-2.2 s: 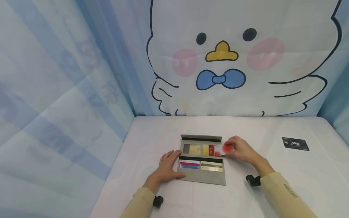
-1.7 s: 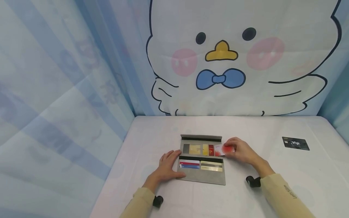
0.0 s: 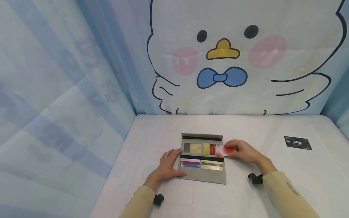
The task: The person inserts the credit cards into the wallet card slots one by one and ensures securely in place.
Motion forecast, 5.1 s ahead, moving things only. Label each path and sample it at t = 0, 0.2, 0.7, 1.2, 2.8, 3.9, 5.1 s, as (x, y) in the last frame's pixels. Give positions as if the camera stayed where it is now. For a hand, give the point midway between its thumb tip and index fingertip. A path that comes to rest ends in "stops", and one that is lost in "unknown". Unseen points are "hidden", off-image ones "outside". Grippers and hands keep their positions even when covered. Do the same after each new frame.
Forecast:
red and white card: (225, 151) (225, 149) (224, 149) (223, 149) (221, 150) (219, 150) (218, 149)
right hand: (225, 150) (225, 149) (224, 149) (224, 149) (225, 150) (220, 149) (218, 148)

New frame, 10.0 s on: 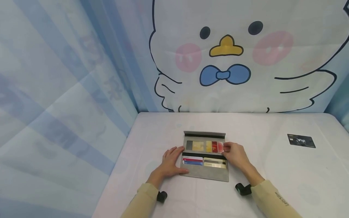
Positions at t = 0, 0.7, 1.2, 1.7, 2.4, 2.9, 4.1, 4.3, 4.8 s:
right hand: (224, 149) (227, 149) (236, 146) (257, 141) (274, 140) (285, 137) (305, 141) (305, 143) (306, 145)

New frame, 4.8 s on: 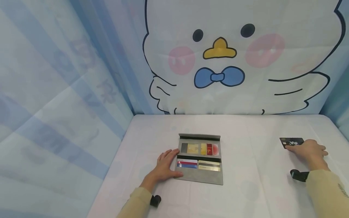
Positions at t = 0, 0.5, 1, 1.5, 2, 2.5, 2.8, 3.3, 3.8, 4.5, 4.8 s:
black VIP card: (293, 143) (292, 143) (289, 143) (274, 148) (261, 149) (247, 149) (241, 150) (234, 151) (232, 150) stops
right hand: (301, 147) (300, 146) (295, 139) (275, 142) (263, 144) (248, 147) (242, 149) (236, 150) (234, 149) stops

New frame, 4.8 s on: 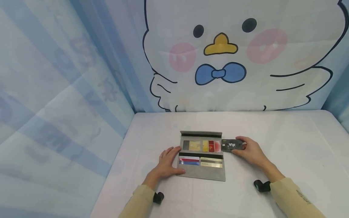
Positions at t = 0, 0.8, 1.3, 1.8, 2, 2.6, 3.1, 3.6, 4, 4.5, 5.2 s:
black VIP card: (232, 145) (230, 147) (230, 148) (228, 148) (227, 147) (225, 146) stops
right hand: (235, 145) (232, 147) (232, 148) (229, 148) (228, 147) (224, 145) (230, 147) (228, 146) (226, 146) (227, 146) (223, 146)

